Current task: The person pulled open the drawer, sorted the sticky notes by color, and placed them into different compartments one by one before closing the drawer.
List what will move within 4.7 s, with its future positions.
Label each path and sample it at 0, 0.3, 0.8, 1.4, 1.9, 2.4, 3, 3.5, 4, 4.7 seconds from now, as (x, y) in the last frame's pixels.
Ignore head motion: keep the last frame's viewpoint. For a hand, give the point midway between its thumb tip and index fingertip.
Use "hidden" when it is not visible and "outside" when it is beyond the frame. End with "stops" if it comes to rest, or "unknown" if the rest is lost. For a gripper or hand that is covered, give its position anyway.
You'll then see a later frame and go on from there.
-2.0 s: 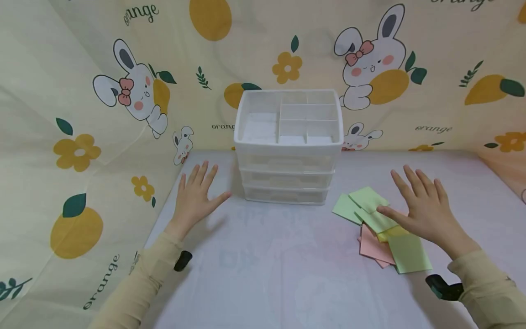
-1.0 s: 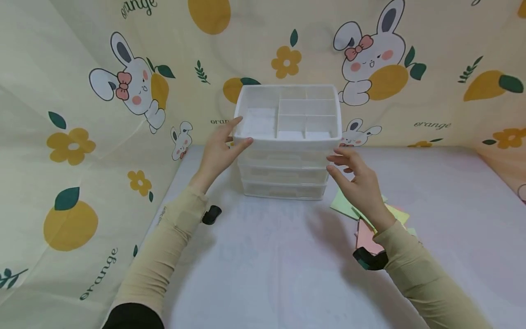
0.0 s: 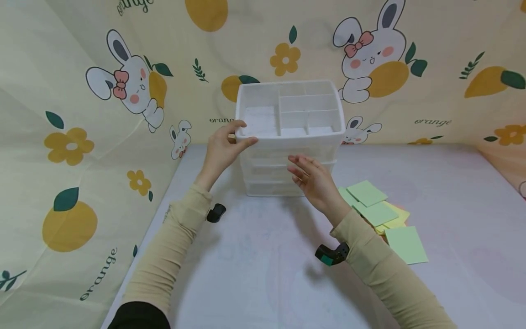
clear plastic drawer: (288, 155) (286, 156) (287, 165) (287, 173) stops
green sticky note pad: (406, 245) (406, 245) (406, 245) (406, 245) (406, 245) (406, 245) (406, 245) (409, 245) (412, 244) (411, 211)
right hand: (303, 157) (302, 160) (303, 175) (308, 190) (308, 196) (345, 193) (394, 205) (411, 227) (419, 229) (428, 196)

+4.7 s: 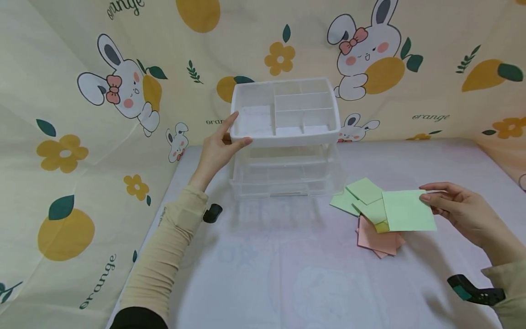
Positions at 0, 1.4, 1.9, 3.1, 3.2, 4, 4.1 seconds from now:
green sticky note pad: (408, 210) (285, 151) (258, 171) (256, 179) stops
right hand: (426, 193) (306, 138) (277, 157) (274, 157) (276, 156) (341, 140) (354, 143)

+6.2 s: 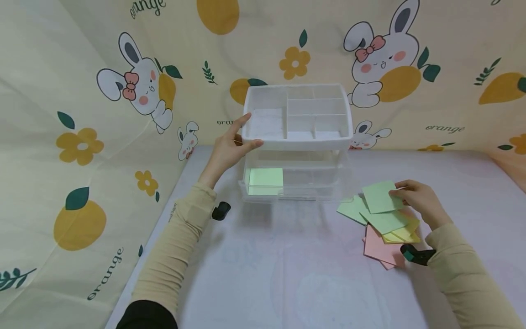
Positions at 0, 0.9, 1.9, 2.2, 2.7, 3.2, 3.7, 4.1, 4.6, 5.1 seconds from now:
green sticky note pad: (382, 196) (399, 169) (348, 140) (319, 151) (304, 169) (300, 175) (300, 179) stops
right hand: (395, 188) (421, 164) (374, 129) (342, 137) (324, 154) (320, 164) (320, 163) (320, 159) (335, 152) (368, 156)

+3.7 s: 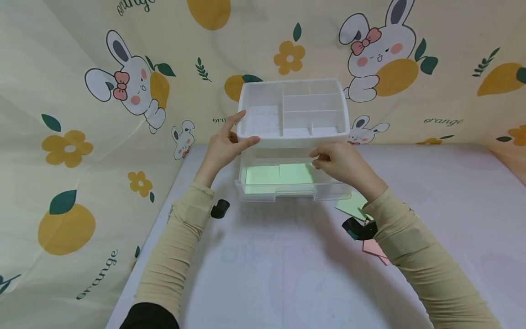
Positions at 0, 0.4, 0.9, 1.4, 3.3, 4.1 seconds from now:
green sticky note pad: (364, 208) (364, 208) (364, 208) (364, 208) (383, 216) (388, 201)
right hand: (317, 161) (317, 157) (331, 150) (365, 152) (391, 205) (398, 185)

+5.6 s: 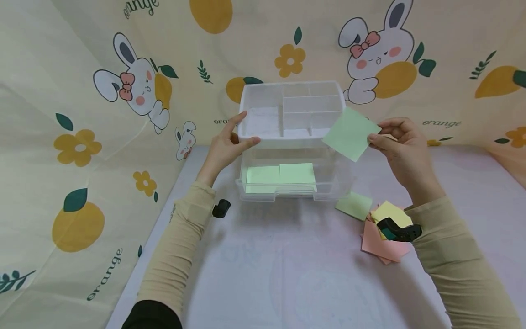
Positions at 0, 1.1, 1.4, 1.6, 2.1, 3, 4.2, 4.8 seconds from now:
green sticky note pad: (352, 133) (321, 169) (323, 171) (322, 172) (322, 178) stops
right hand: (377, 131) (335, 153) (338, 156) (338, 156) (336, 150) (369, 159) (365, 204) (370, 190)

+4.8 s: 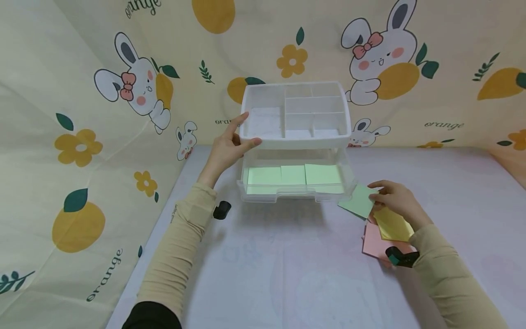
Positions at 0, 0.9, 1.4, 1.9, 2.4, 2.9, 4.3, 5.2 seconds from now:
green sticky note pad: (359, 201) (388, 159) (382, 135) (325, 142) (290, 161) (289, 174) (288, 179) (288, 179)
right hand: (372, 192) (413, 153) (410, 132) (353, 133) (313, 149) (307, 160) (314, 172) (307, 203)

